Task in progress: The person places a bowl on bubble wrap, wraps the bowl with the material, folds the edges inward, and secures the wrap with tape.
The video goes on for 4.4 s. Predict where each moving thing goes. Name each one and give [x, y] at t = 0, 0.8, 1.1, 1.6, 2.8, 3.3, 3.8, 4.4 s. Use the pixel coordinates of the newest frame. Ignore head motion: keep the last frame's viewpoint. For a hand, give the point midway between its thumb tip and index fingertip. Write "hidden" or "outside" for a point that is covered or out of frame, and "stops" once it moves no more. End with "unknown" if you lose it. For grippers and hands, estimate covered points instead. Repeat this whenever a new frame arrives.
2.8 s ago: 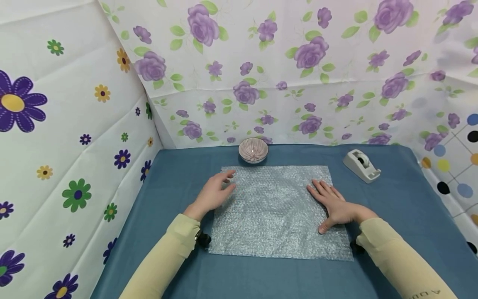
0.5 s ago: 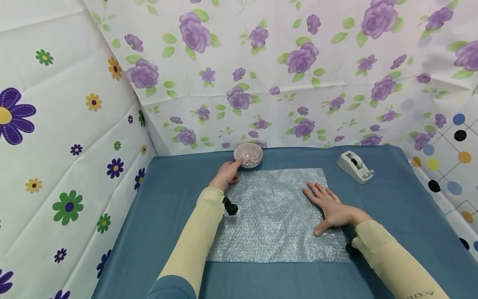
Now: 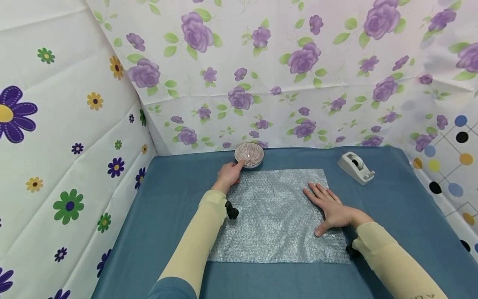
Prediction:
small pink striped bowl: [249, 155] [247, 156] [247, 157] [247, 157] [244, 159] [249, 161] [259, 166] [265, 176]
left hand: [239, 163] [237, 165] [237, 166] [238, 166] [234, 166] [238, 167] [246, 171] [250, 180]

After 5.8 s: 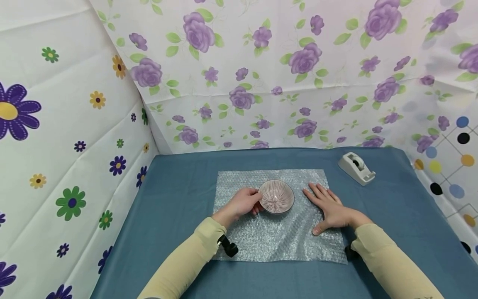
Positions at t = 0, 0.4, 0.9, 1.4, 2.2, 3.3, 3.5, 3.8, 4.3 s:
left hand: [260, 197] [259, 198] [259, 198] [261, 196] [246, 192] [243, 205] unknown

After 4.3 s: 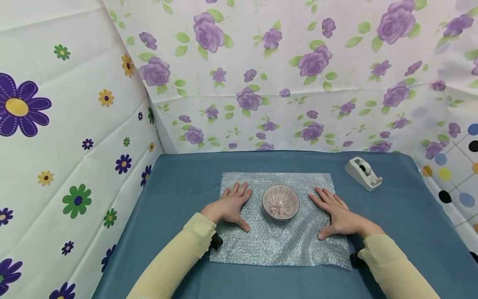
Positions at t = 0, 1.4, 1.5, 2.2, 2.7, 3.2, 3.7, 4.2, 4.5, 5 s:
right hand: [308, 212] [332, 248] [331, 246] [335, 237] [333, 226] [332, 222] [329, 224] [329, 220] [328, 219] [326, 215]

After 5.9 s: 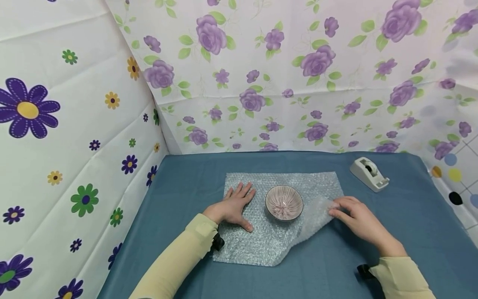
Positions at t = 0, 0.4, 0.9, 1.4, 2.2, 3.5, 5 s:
right hand: [324, 210] [321, 208] [314, 200] [305, 196] [290, 193] [284, 196] [283, 193]

